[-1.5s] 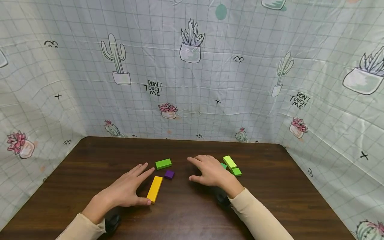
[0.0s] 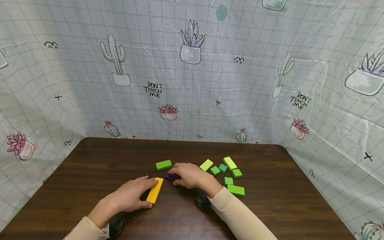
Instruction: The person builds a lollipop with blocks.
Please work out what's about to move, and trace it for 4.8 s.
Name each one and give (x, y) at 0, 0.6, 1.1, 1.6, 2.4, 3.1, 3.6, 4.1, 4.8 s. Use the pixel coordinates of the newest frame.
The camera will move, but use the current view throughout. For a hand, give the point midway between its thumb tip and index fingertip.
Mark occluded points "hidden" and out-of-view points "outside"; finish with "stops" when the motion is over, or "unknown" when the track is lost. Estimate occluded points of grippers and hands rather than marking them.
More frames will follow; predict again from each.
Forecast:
long yellow block: (155, 191) (155, 193) (156, 194) (162, 197) (180, 198) (183, 198) stops
small purple block: (170, 177) (177, 174) (180, 176) (184, 176) (184, 177) (184, 179) stops
left hand: (159, 192) (158, 194) (159, 196) (166, 199) (183, 201) (185, 200) (186, 200) (187, 203) (188, 202)
right hand: (172, 177) (175, 174) (180, 175) (185, 175) (185, 176) (185, 178) (185, 179) (185, 180) (188, 177)

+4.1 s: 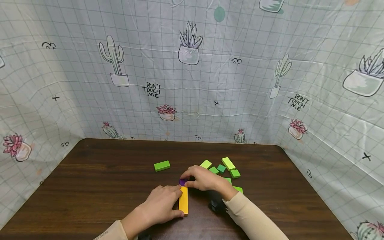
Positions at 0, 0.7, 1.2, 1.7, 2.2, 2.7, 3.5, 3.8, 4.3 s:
light lime rectangular block: (205, 165) (205, 165) (204, 165) (204, 167) (200, 169) (195, 170) (183, 176) stops
right hand: (184, 181) (186, 178) (200, 164) (203, 166) (201, 167) (197, 168) (187, 174) stops

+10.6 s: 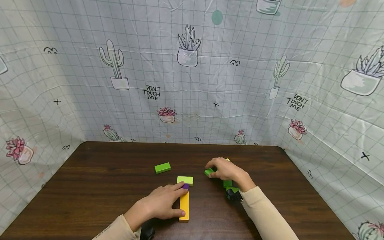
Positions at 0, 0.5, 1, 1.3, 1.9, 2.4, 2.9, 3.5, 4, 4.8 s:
small green square block: (209, 173) (207, 172) (195, 171) (189, 171) (182, 172) stops
right hand: (208, 171) (208, 171) (197, 169) (191, 169) (184, 170) (183, 171) (183, 171) (183, 170) (191, 170) (211, 172)

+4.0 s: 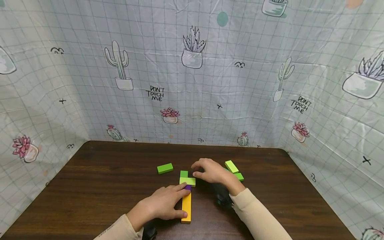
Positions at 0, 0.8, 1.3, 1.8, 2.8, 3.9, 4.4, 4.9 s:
small dark green square block: hidden hidden (224, 172) (222, 172) (202, 172) (192, 173) stops
right hand: (194, 171) (214, 174) (222, 172) (222, 171) (202, 171) (193, 172) unknown

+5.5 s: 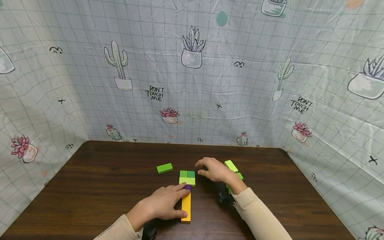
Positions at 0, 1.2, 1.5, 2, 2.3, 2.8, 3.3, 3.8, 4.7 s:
light lime rectangular block: (231, 166) (230, 166) (230, 166) (230, 167) (227, 168) (221, 170) (215, 172) (209, 173) (200, 173)
right hand: (198, 169) (227, 165) (229, 166) (229, 167) (227, 168) (223, 170) (216, 172) (210, 173) (201, 174)

